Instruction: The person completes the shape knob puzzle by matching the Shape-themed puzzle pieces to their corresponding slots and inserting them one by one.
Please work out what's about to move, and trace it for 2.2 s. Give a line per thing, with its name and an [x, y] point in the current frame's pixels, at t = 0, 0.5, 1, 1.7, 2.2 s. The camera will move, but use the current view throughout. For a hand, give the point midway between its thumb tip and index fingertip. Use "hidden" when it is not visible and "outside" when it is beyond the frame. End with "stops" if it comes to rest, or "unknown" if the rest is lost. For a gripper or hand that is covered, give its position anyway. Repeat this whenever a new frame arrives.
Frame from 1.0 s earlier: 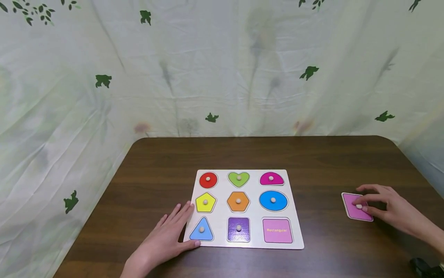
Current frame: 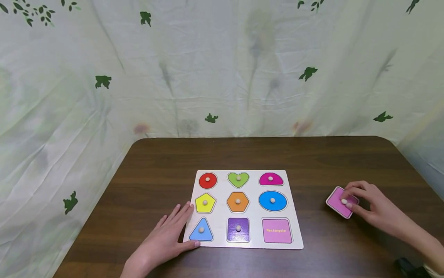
pink rectangular knob puzzle piece: [343, 202] [326, 205] [312, 211] [289, 226] [278, 229]
right hand: [338, 205] [320, 208] [305, 214] [283, 228] [271, 232]

